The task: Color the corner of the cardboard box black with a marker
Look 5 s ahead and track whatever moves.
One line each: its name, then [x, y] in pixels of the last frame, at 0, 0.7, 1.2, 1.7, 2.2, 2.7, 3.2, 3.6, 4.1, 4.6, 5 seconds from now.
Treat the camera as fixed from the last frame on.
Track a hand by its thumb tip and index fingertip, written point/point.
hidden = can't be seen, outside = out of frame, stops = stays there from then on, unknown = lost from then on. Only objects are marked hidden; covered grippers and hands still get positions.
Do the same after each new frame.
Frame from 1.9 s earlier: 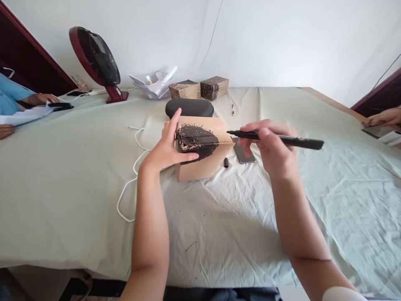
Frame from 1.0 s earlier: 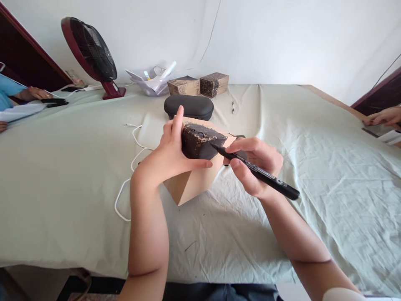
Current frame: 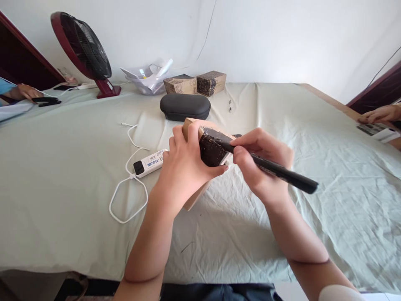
cardboard box with black-colored corners: [206, 159] [206, 156] [205, 156] [199, 155] [195, 155] [196, 154] [193, 141] [193, 141] [198, 140] [200, 132] [200, 132]
black marker: [264, 165] [264, 149] [272, 143] [255, 156] [241, 162] [238, 165] [255, 134] [226, 152] [255, 136] [241, 166] [292, 158]
black marker cap: [223, 161] [223, 161] [223, 161] [223, 161] [223, 161] [223, 161] [223, 161] [218, 162] [241, 123] [216, 149] [208, 135]
left hand: [222, 166]/[204, 129] [207, 176]/[200, 127] [203, 174]/[192, 124] [195, 161]/[181, 121] [190, 158]/[175, 121] [190, 157]/[175, 121] [186, 153]/[169, 119] [187, 150]/[169, 121] [190, 155]/[174, 127] [210, 152]/[211, 151] [198, 143]/[193, 144]
right hand: [235, 149]/[232, 153] [237, 144]/[240, 148] [243, 143]/[250, 152] [232, 147]/[232, 150] [224, 153]/[222, 155] [219, 158]/[218, 161] [238, 124]/[240, 125] [226, 161]/[223, 150] [241, 130]/[254, 124] [215, 161]/[233, 156] [287, 138]/[252, 133]

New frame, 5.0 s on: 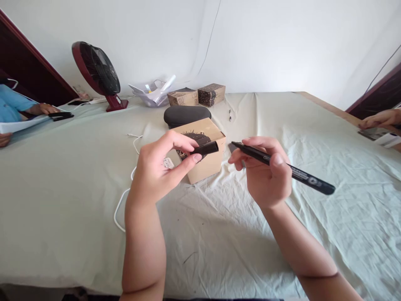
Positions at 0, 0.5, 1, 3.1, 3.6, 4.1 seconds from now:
cardboard box with black-colored corners: [200, 149] [200, 149] [200, 149] hidden hidden [194, 142]
black marker: [282, 167] [262, 160] [259, 152] hidden [231, 166] [231, 166]
black marker cap: [206, 148] [213, 160] [227, 157] hidden hidden hidden
smartphone: [233, 149] hidden hidden [196, 166] [198, 168] [223, 146]
left hand: [198, 155]/[193, 155] [215, 160]/[215, 159] [217, 156]/[215, 153] unknown
right hand: [273, 151]/[245, 145] [242, 148]/[229, 156] [250, 136]/[230, 156] [208, 151]/[182, 157] [199, 172]/[183, 165] [237, 133]/[208, 139]

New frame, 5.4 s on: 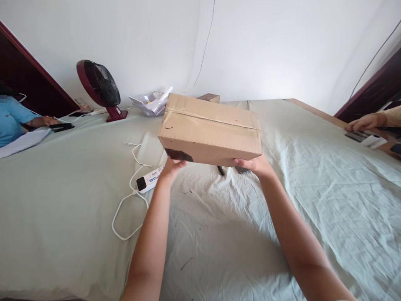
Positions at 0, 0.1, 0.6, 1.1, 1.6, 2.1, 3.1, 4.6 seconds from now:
cardboard box with black-colored corners: [211, 131] [212, 133] [208, 129] [201, 130] [196, 138] [199, 146] [203, 146] [206, 147]
left hand: [187, 163]/[185, 144] [181, 160]/[175, 141] [180, 164]/[174, 155] [162, 151]/[171, 137] [163, 167]/[164, 138] [173, 182]/[170, 151] [145, 186]/[167, 145] [170, 190]/[156, 126]
right hand: [232, 158]/[237, 127] [233, 159]/[240, 125] [244, 155]/[246, 112] [251, 156]/[246, 123] [245, 172]/[247, 118] [232, 179]/[241, 117] [234, 183]/[245, 115] [261, 133]/[246, 121]

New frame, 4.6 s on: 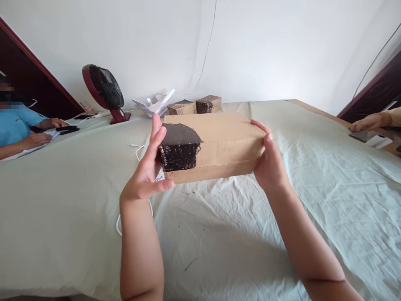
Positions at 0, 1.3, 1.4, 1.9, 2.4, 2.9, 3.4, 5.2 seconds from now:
cardboard box with black-colored corners: [210, 147] [228, 138] [219, 151] [213, 159] [213, 141] [204, 136] [203, 137] [198, 157]
left hand: [175, 190]/[162, 127] [193, 181]/[184, 135] [195, 189]/[190, 141] [197, 178]/[196, 128] [182, 137]/[170, 124] [189, 165]/[173, 135] [164, 144]/[163, 128] [179, 163]/[171, 126]
right hand: [265, 133]/[249, 122] [239, 192]/[279, 105] [233, 195]/[260, 112] [226, 191]/[242, 123] [229, 186]/[267, 107] [263, 130]/[235, 134] [234, 153]/[224, 135] [206, 186]/[218, 138]

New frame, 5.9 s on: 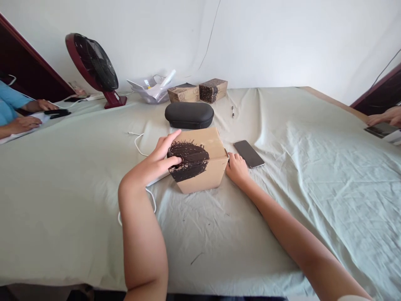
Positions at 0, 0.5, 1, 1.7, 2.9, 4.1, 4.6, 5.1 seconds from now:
cardboard box with black-colored corners: [199, 159] [203, 157] [203, 157] [199, 164] [214, 158] [219, 169] [223, 167] [226, 160]
black marker: [228, 157] [231, 144] [239, 151] [275, 178] [279, 174] [289, 177] [279, 184] [241, 195]
left hand: [181, 156]/[181, 130] [188, 154]/[187, 128] [191, 177]/[187, 127] [197, 165]/[186, 122] [221, 177]/[217, 127] [216, 168]/[193, 121] [219, 167]/[193, 117] [222, 170]/[199, 116]

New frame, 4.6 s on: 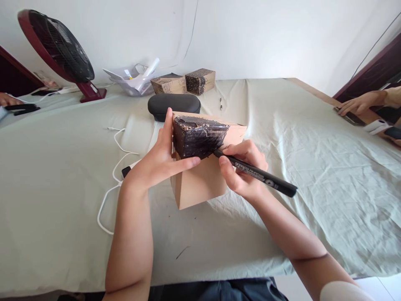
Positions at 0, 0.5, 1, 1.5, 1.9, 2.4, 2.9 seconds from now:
cardboard box with black-colored corners: [204, 159] [206, 151] [190, 134] [189, 131] stops
black marker: [256, 173] [219, 186] [270, 135] [234, 137] [227, 139] [220, 143] [219, 144]
left hand: [198, 159]/[169, 107] [202, 162]/[175, 105] [191, 148]/[154, 106] [184, 146]/[156, 111] [180, 146]/[152, 111] [177, 145]/[152, 112] [174, 143]/[149, 108]
right hand: [222, 157]/[229, 163] [200, 172]/[190, 174] [252, 121]/[251, 123] [221, 136]/[223, 143] [220, 144]/[221, 146] [215, 149]/[222, 153] [214, 150]/[219, 155]

